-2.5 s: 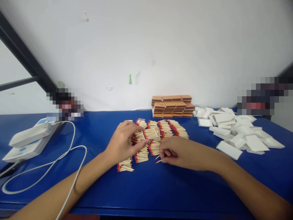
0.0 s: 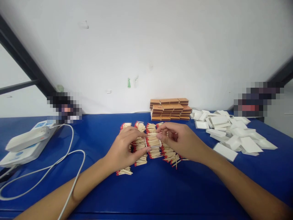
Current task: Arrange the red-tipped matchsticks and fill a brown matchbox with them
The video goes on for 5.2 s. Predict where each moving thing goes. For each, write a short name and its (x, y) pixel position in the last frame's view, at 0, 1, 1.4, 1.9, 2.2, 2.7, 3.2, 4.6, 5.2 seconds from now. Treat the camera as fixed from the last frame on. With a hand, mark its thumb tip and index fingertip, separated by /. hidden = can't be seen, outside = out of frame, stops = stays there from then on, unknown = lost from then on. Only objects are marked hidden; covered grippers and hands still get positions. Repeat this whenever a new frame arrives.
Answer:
white matchbox tray filled with matches: (153, 140) (171, 114) (174, 110) (158, 125) (156, 128) (157, 135) (158, 136) (160, 133) (159, 136)
brown matchbox sleeve: (158, 108) (158, 106) (158, 109) (142, 126) (141, 129) (144, 134) (147, 136) (150, 135) (152, 137)
left hand: (150, 150)/(149, 138) (157, 111)/(155, 106) (156, 114)/(154, 107) (141, 133)/(139, 122) (141, 137)/(138, 125) (141, 140)/(140, 128) (144, 143)/(143, 129) (147, 144)/(143, 131) (150, 147)/(146, 133)
right hand: (156, 137)/(156, 134) (174, 119)/(174, 112) (177, 115)/(177, 108) (160, 132)/(161, 123) (158, 135)/(159, 126) (159, 142)/(157, 131) (157, 133)/(157, 134) (155, 130)/(154, 130) (158, 130)/(149, 131)

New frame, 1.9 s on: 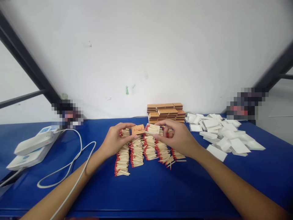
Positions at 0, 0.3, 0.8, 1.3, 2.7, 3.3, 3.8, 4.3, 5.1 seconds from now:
white matchbox tray filled with matches: (153, 129) (151, 132) (152, 138) (153, 139) (154, 136) (153, 139) hidden hidden hidden
brown matchbox sleeve: (138, 130) (137, 132) (139, 137) (141, 139) (143, 137) (145, 139) (134, 126) (125, 116) (125, 115)
left hand: (138, 136)/(136, 126) (137, 140)/(135, 129) (137, 143)/(136, 131) (140, 145)/(139, 133) (143, 147)/(139, 134) (144, 149)/(141, 136) (135, 130)/(131, 121) (128, 118)/(122, 115) (56, 103)/(48, 102)
right hand: (155, 135)/(155, 127) (153, 138)/(154, 130) (153, 144)/(152, 134) (151, 136)/(152, 137) (149, 134)/(149, 133) (151, 134)/(144, 134) (149, 136)/(148, 123) (153, 136)/(150, 135) (152, 137)/(152, 142)

